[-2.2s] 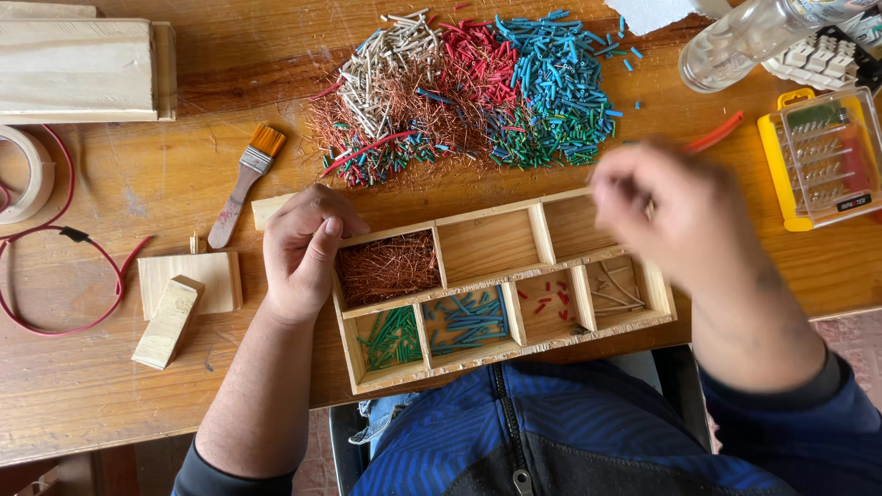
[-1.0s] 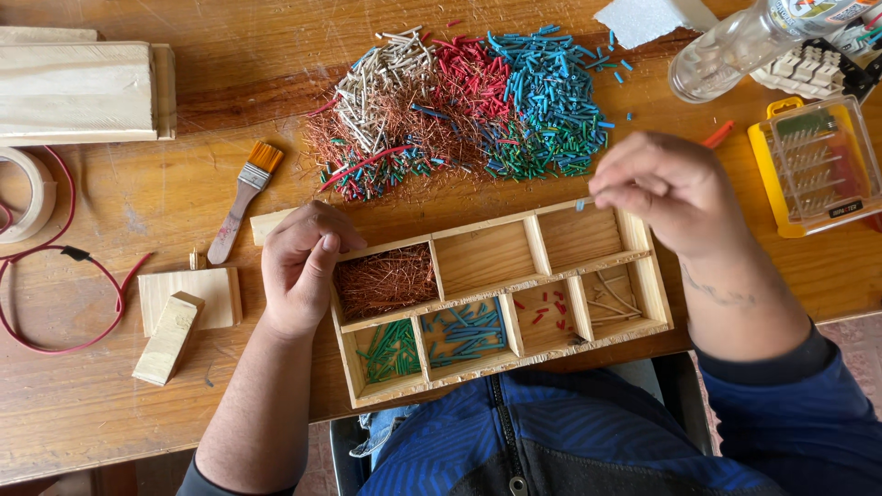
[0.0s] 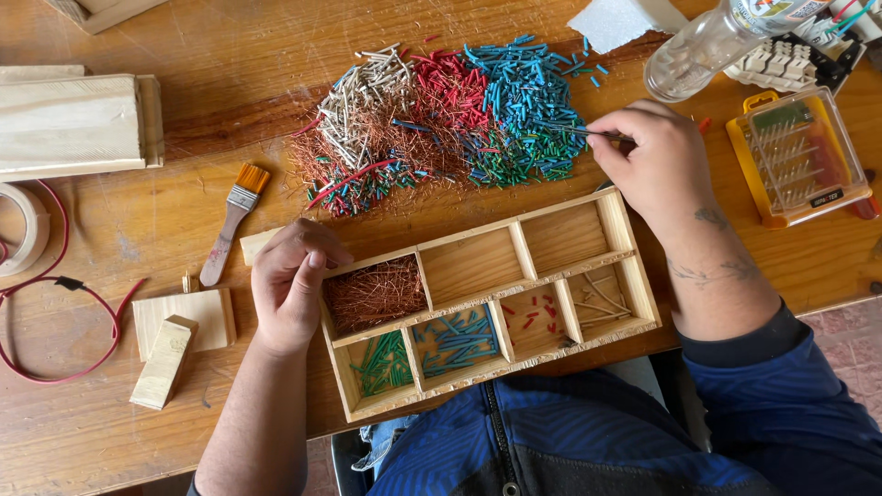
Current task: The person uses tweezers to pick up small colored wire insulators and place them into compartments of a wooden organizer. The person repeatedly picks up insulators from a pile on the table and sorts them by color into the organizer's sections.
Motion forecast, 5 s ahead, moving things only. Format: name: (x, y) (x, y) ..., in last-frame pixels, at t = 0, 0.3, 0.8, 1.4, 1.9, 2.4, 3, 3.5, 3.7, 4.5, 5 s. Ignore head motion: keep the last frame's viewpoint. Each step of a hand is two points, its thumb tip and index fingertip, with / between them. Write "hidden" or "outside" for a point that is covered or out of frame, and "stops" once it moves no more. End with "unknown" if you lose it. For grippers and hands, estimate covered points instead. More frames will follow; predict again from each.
metal tweezers: (584, 131) (583, 131) (584, 169) (562, 285) (568, 131) (561, 117) (560, 119) (574, 153) (577, 165) (474, 246) (410, 296)
blue wire insulator piece: hidden hidden (561, 184) (533, 322) hidden hidden hidden hidden hidden hidden hidden
blue wire insulator piece: hidden hidden hidden hidden hidden hidden hidden (557, 165) (556, 177) (450, 256) (383, 307)
left hand: (316, 252)/(351, 262) (316, 252)/(351, 263) (315, 251)/(347, 263) (313, 247)/(344, 262) (314, 250)/(345, 264) (315, 250)/(341, 268) (315, 250)/(341, 267) (313, 248)/(347, 260) (314, 249)/(347, 261) (320, 256)/(345, 257) (379, 322)/(372, 296)
right hand: (593, 137)/(594, 129) (593, 134)/(593, 130) (590, 165)/(588, 160) (583, 276)/(570, 267) (570, 137)/(571, 127) (566, 121)/(561, 117) (563, 122)/(558, 120) (574, 146)/(564, 146) (573, 156)/(562, 158) (496, 306)/(482, 310) (424, 293)/(409, 290)

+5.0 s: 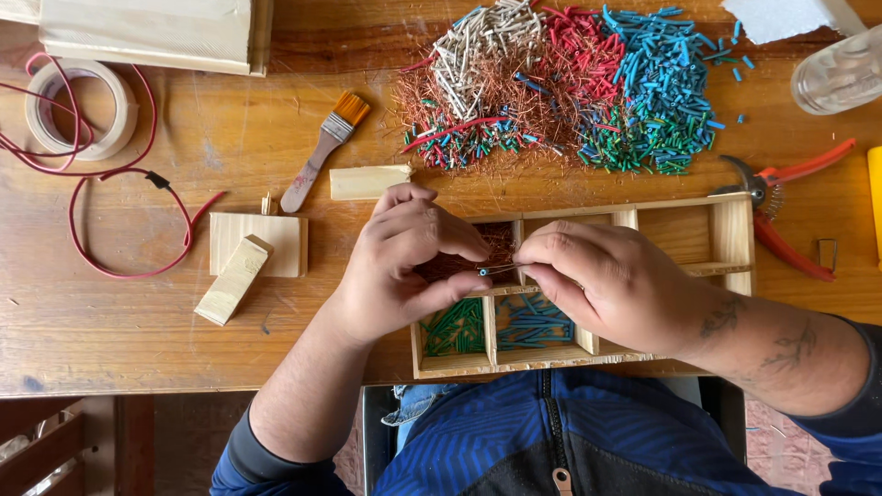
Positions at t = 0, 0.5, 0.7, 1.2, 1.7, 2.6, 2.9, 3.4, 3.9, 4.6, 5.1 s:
metal tweezers: (515, 266) (514, 271) (508, 279) (568, 290) (596, 263) (578, 258) (576, 259) (573, 256) (565, 253) (581, 248) (572, 254)
left hand: (492, 287)/(484, 258) (486, 258)/(485, 251) (487, 260)/(491, 252) (489, 260)/(494, 250) (501, 276)/(490, 265) (503, 278)/(499, 267) (500, 275)/(499, 264) (500, 273)/(498, 261) (498, 269)/(496, 255) stops
right hand: (531, 266)/(517, 260) (567, 293)/(526, 265) (542, 293)/(520, 274) (610, 317)/(561, 291) (610, 271)/(567, 259) (555, 271)/(567, 258) (554, 269)/(565, 259) (547, 265)/(552, 260) (536, 261)/(548, 252) (552, 256)/(565, 248) (543, 261)/(556, 256)

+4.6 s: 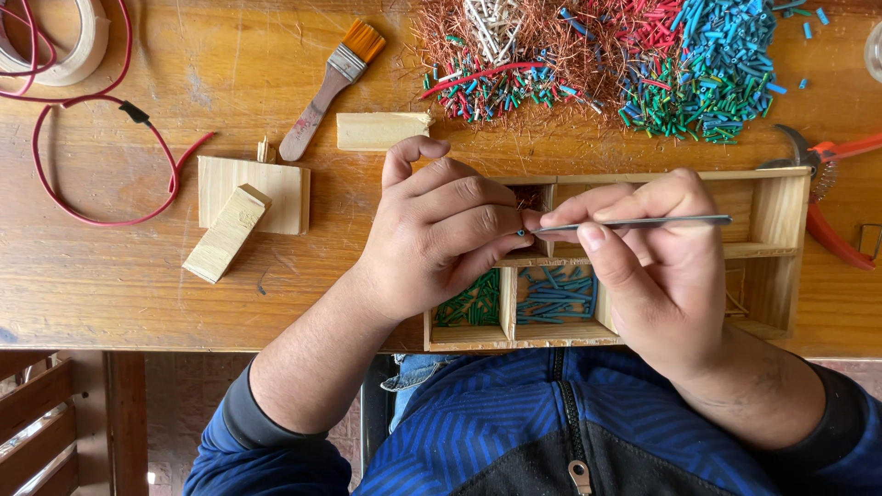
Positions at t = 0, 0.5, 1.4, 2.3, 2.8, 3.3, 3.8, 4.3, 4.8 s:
metal tweezers: (628, 223) (616, 230) (610, 231) (620, 227) (588, 227) (589, 224) (581, 222) (587, 222) (577, 221)
blue wire insulator piece: (520, 233) (518, 231) (517, 232) (512, 219) (510, 212) (495, 195) (511, 213) (512, 212) (510, 219)
left hand: (527, 236)/(530, 224) (527, 236)/(525, 221) (526, 237)/(521, 222) (500, 203)/(501, 192) (506, 208)/(504, 203) (488, 191)/(488, 184) (506, 208)/(506, 206) stops
right hand: (593, 230)/(609, 222) (580, 235)/(596, 230) (575, 233)/(592, 232) (581, 232)/(594, 220) (552, 230)/(562, 216) (553, 227)/(557, 222) (546, 223)/(548, 218) (550, 227)/(563, 216) (542, 224)/(549, 219)

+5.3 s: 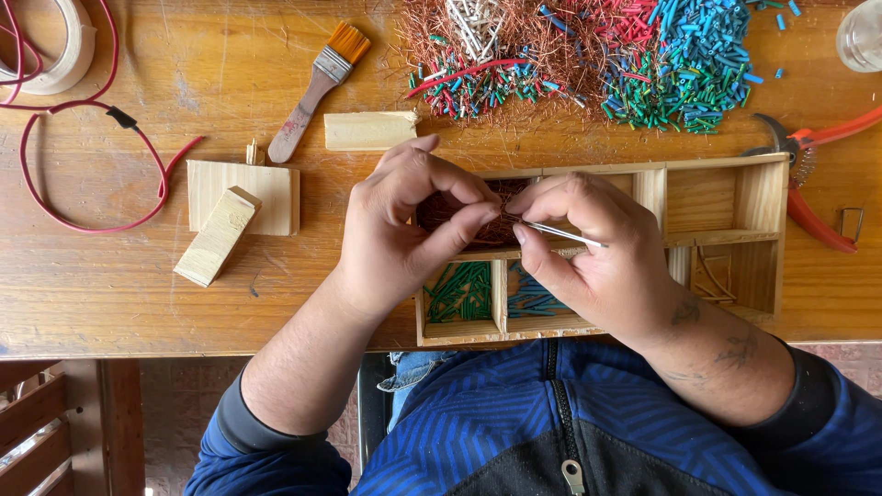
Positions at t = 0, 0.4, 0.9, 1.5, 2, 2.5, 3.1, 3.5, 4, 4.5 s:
metal tweezers: (554, 230) (602, 234) (599, 252) (599, 235) (585, 236) (591, 227) (652, 265) (760, 240) (761, 102) (743, 88)
blue wire insulator piece: (502, 214) (497, 222) (497, 220) (495, 207) (487, 209) (502, 216) (556, 262) hidden hidden hidden
left hand: (493, 210)/(479, 208) (514, 226)/(500, 222) (507, 221)/(506, 221) (489, 206)/(488, 201) (477, 194)/(489, 194) (492, 209)/(496, 199) (485, 201)/(492, 174) (436, 138)/(452, 145) (407, 134)/(435, 153) (409, 129)/(435, 153)
right hand: (518, 226)/(524, 224) (563, 234)/(582, 227) (560, 258)/(580, 244) (559, 236)/(582, 225) (549, 241)/(573, 227) (552, 227)/(574, 220) (608, 277)/(625, 262) (710, 233)/(739, 230) (747, 114)/(755, 81) (739, 92)/(741, 85)

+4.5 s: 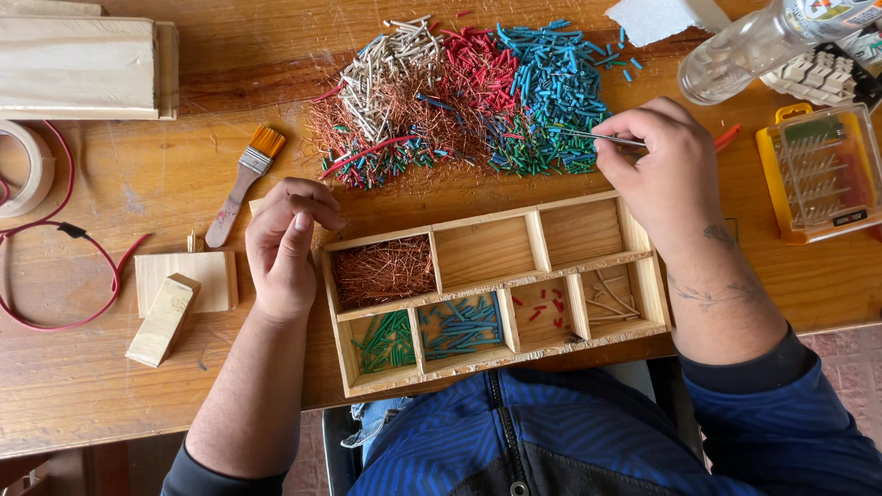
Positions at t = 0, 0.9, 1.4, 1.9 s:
metal tweezers: (604, 136) (614, 176) (535, 276) (598, 160)
right hand: (603, 139)/(600, 134) (626, 167)/(630, 161) (554, 271)/(535, 262) (601, 162)/(597, 158)

